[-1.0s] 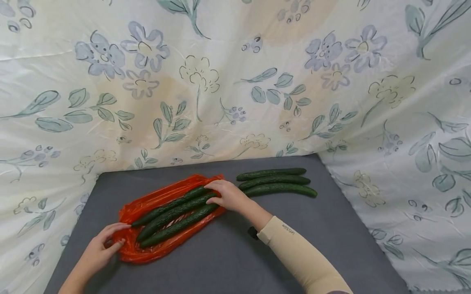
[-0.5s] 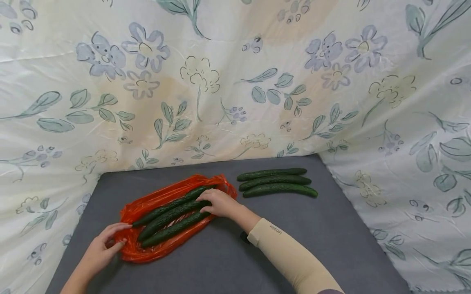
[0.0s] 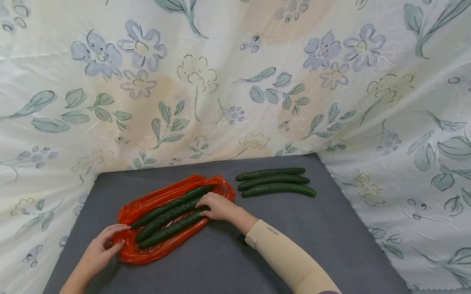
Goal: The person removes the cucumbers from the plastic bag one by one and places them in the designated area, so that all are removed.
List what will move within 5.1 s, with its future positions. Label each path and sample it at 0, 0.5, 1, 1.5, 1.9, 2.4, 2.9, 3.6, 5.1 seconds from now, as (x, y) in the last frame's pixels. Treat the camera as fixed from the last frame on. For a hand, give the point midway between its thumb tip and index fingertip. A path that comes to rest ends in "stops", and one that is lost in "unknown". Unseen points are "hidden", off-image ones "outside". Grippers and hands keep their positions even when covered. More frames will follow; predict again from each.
green cucumber: (180, 225) (179, 226) (178, 225) (177, 215) (188, 205) (206, 194) (224, 192) (257, 189) (280, 200)
right hand: (199, 213) (198, 216) (193, 216) (195, 207) (208, 198) (231, 190) (246, 190) (274, 189) (296, 202)

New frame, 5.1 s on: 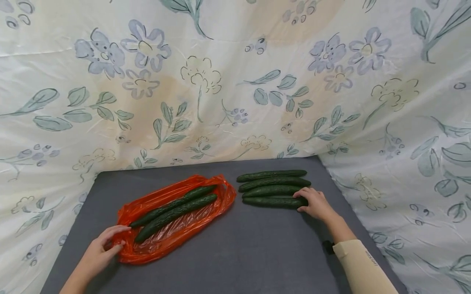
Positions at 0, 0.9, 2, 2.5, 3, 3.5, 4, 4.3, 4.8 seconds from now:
right hand: (297, 204) (296, 204) (280, 182) (262, 179) (238, 178) (213, 185) (196, 197) (194, 199) (195, 207)

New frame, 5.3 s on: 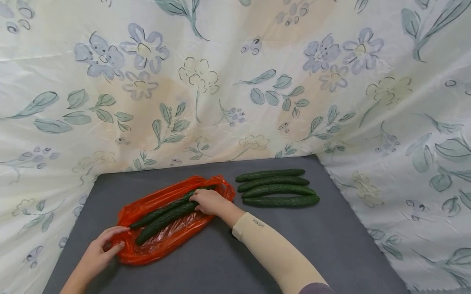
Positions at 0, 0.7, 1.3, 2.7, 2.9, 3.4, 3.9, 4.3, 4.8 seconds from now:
green cucumber: (174, 214) (177, 205) (193, 197) (270, 209) (275, 211) (283, 212) stops
right hand: (192, 207) (201, 198) (221, 192) (291, 210) (297, 213) (304, 214) (305, 213) (299, 206) (281, 197)

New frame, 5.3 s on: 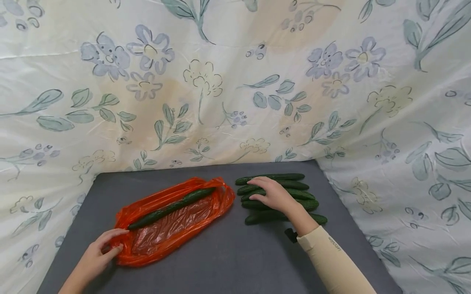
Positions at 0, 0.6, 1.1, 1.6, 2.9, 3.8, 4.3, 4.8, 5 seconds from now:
green cucumber: (171, 207) (171, 207) (171, 207) (172, 209) (170, 213) (181, 202) (212, 196) (238, 202) (249, 204)
right hand: (250, 192) (225, 192) (194, 202) (190, 204) (192, 206) (206, 193) (233, 193) (258, 201) (270, 205)

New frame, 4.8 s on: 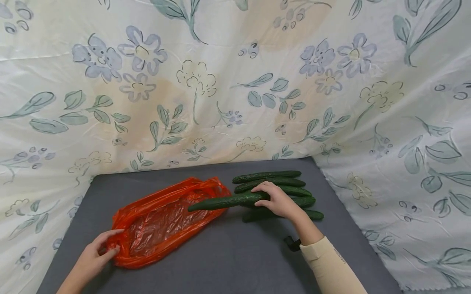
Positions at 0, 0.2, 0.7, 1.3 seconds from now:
green cucumber: (232, 201) (244, 203) (265, 213) (281, 226)
right hand: (255, 199) (266, 202) (288, 214) (305, 227)

